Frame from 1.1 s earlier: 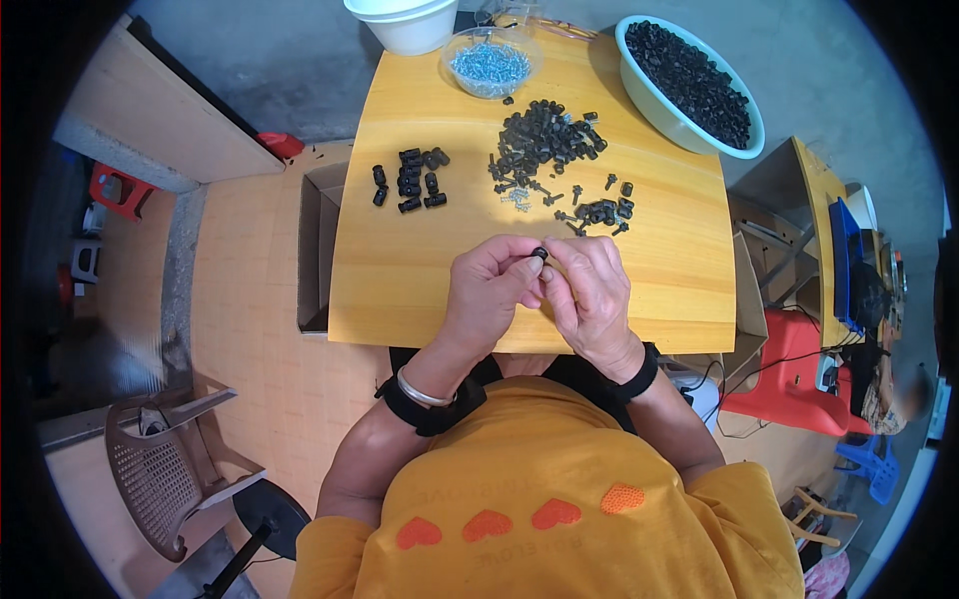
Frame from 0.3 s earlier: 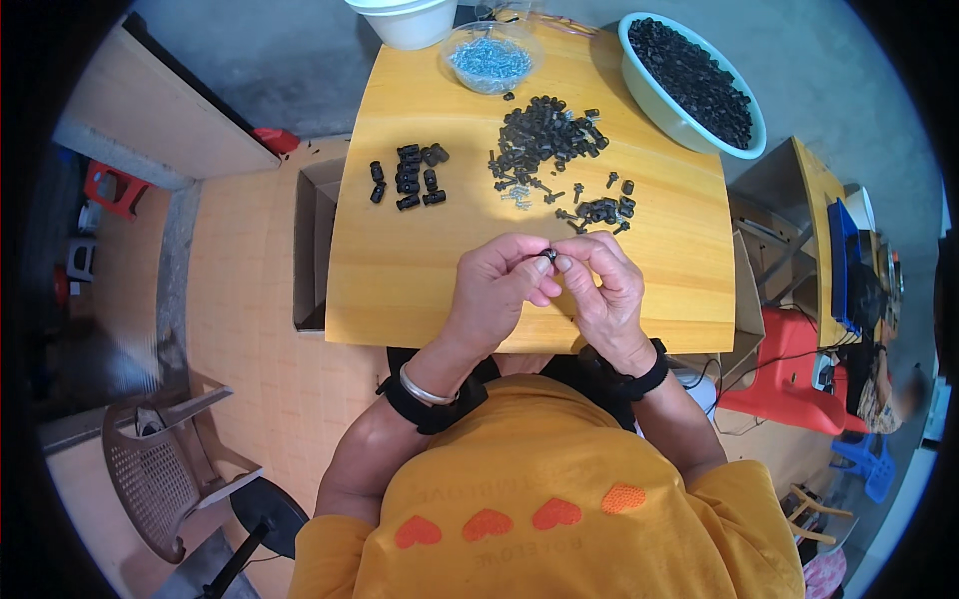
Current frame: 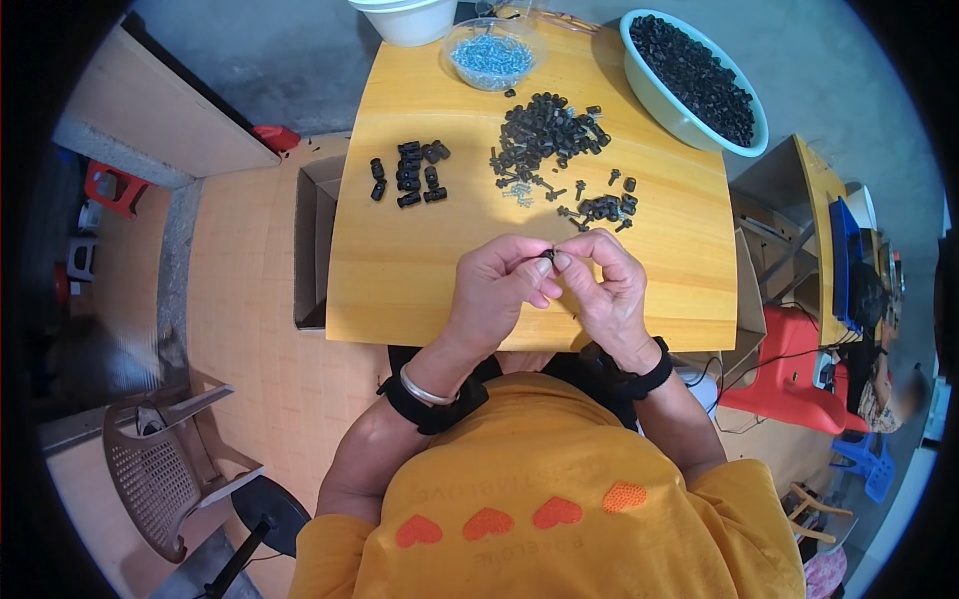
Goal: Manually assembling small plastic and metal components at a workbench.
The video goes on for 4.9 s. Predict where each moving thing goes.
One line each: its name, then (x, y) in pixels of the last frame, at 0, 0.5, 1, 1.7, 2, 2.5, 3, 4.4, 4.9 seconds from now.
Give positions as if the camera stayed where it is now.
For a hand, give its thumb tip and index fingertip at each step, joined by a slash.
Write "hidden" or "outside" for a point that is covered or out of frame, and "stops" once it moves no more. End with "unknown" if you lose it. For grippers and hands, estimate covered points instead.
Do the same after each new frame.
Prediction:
black cylindrical plastic housing: (547, 256) (548, 260) (541, 265) (524, 240) (523, 240) (520, 239) (518, 239) (541, 258) (537, 263)
small black plastic pin: hidden hidden hidden hidden hidden (556, 164) (564, 167) (545, 251) (539, 257)
left hand: (544, 263)/(552, 251) (540, 265)/(551, 253) (535, 269)/(545, 257) (521, 241)/(529, 238) (517, 242)/(526, 238) (516, 238)/(524, 238) (513, 240)/(521, 237) (539, 262)/(545, 257) (534, 264)/(536, 263)
right hand: (564, 259)/(563, 262) (566, 258)/(565, 264) (556, 278)/(556, 267) (582, 181)/(575, 172) (570, 172)/(570, 167) (569, 166)/(566, 162) (577, 171)/(572, 168) (558, 255)/(555, 247) (540, 283)/(548, 252)

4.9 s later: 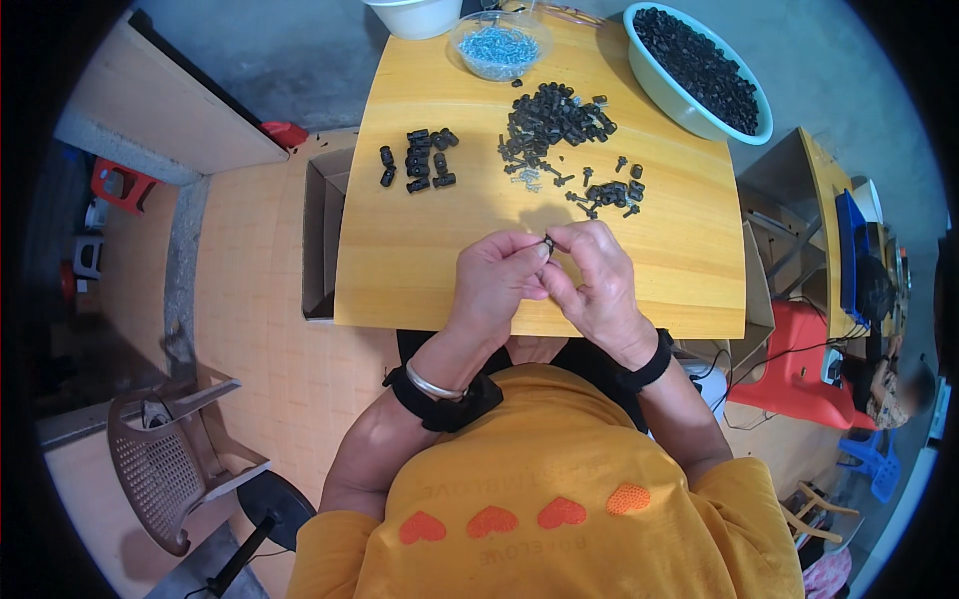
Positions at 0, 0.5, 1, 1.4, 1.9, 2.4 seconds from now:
black cylindrical plastic housing: (547, 246) (532, 244) (455, 204) (400, 178) stops
black cylindrical plastic housing: hidden hidden hidden (598, 132) (556, 212) (545, 235)
left hand: (543, 246)/(545, 246) (529, 242)/(536, 244) (426, 182)/(421, 179) (447, 197)/(432, 187) (540, 225)/(543, 208) (547, 245)/(545, 230)
right hand: (549, 266)/(557, 233) (539, 268)/(541, 240) (645, 170)/(640, 164) (606, 140)/(604, 134) (567, 214)/(560, 202) (561, 241)/(560, 231)

